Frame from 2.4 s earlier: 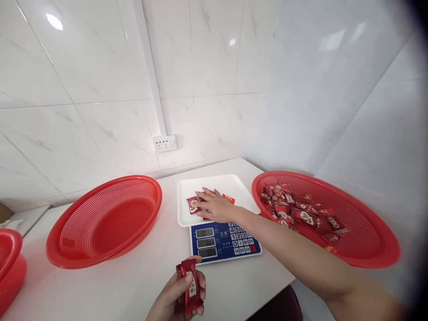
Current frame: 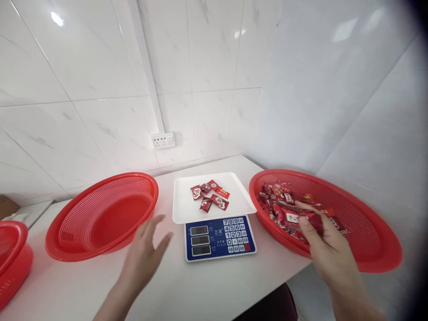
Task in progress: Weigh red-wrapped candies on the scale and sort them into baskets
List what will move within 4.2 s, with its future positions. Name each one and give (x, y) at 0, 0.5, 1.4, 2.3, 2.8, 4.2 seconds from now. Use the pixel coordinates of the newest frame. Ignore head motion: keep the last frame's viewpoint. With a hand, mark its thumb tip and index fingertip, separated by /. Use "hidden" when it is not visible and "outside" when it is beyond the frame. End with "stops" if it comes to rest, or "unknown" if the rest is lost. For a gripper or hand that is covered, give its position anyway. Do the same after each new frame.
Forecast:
small dark red candy: (205, 188) (205, 188) (204, 191) hidden hidden (140, 217)
dark red candy with white patch: (206, 204) (206, 204) (199, 198) (156, 227) (131, 244) (131, 244)
red candy with white rectangular label: (266, 251) (290, 220) (287, 221) (288, 224) (287, 223) (290, 225)
left hand: (170, 232)/(166, 218) (175, 223)/(172, 206) (200, 199)/(197, 195) (228, 208)/(220, 183) (227, 200)/(222, 193) (178, 194)/(175, 191)

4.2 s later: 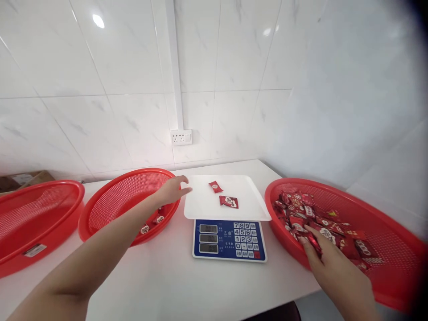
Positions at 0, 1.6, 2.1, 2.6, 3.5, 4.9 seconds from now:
dark red candy with large white label: (229, 202) (157, 221) (161, 212) stops
red candy with white rectangular label: (310, 239) hidden (311, 239) (309, 239) (234, 214) (207, 186)
dark red oblong candy: hidden hidden hidden hidden (247, 214) (233, 189)
left hand: (192, 189)/(189, 185) (150, 223)/(149, 219) (168, 211)/(172, 200) (163, 193)/(166, 188) (238, 219)/(233, 219) (207, 209)/(204, 196)

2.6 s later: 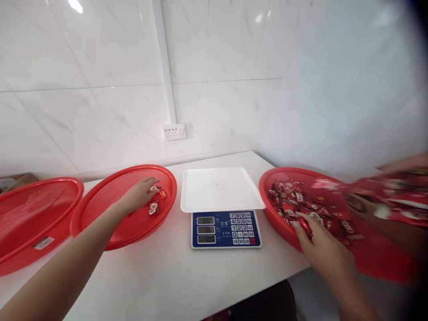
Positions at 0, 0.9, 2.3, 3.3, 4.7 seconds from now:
red candy with white rectangular label: (301, 224) (230, 205) (203, 178) stops
dark red oblong candy: hidden (242, 204) (228, 181) stops
left hand: (159, 189)/(161, 183) (234, 210)/(229, 210) (204, 202)/(200, 190) (200, 219)/(198, 206) (222, 211)/(223, 210)
right hand: (297, 222)/(297, 214) (245, 210)/(240, 203) (244, 194)/(244, 178) (348, 193)/(356, 177) (232, 218)/(227, 212)

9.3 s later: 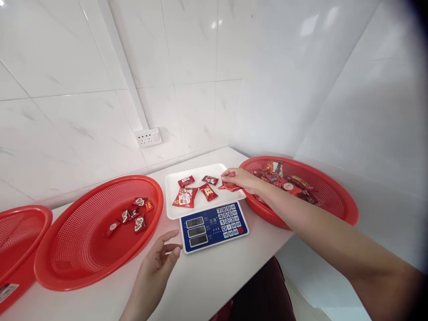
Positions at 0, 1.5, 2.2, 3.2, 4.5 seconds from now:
bright red candy packet: (229, 186) (222, 191) (222, 191) hidden hidden
dark red candy with white lettering: hidden (221, 178) (220, 179) (218, 193) (219, 193)
left hand: (180, 246)/(179, 232) (218, 299)/(223, 285) stops
right hand: (219, 180)/(221, 179) (217, 182)/(213, 173) (216, 182)/(213, 172) (213, 199)/(209, 190) (218, 198)/(212, 189)

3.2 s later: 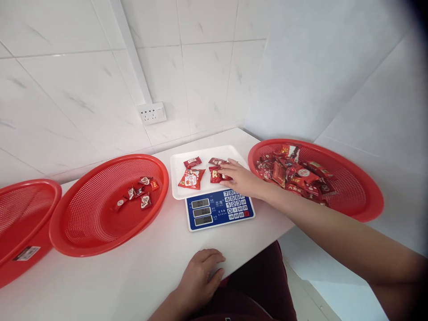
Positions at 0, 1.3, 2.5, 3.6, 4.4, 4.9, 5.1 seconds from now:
bright red candy packet: hidden hidden (232, 168) hidden (231, 168) (220, 161) (212, 159)
dark red candy with white lettering: (225, 176) (227, 176) (224, 175) (224, 175) (224, 175) (218, 170) (212, 168)
right hand: (221, 181)/(216, 172) (226, 181)/(220, 172) (235, 177)/(229, 167) (218, 162)/(214, 156) (267, 159)/(261, 152) (221, 166)/(220, 166) (216, 164)/(213, 162)

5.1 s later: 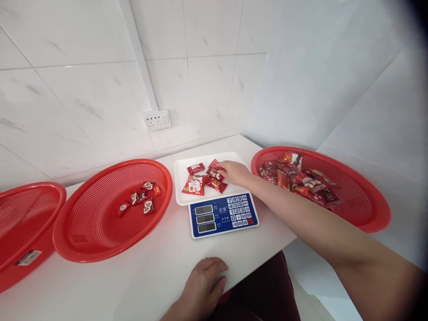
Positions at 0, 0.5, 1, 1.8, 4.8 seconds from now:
right hand: (220, 170)/(216, 168) (192, 178)/(190, 171) (205, 166)/(205, 162) (271, 200)/(268, 184) (319, 195)/(306, 192)

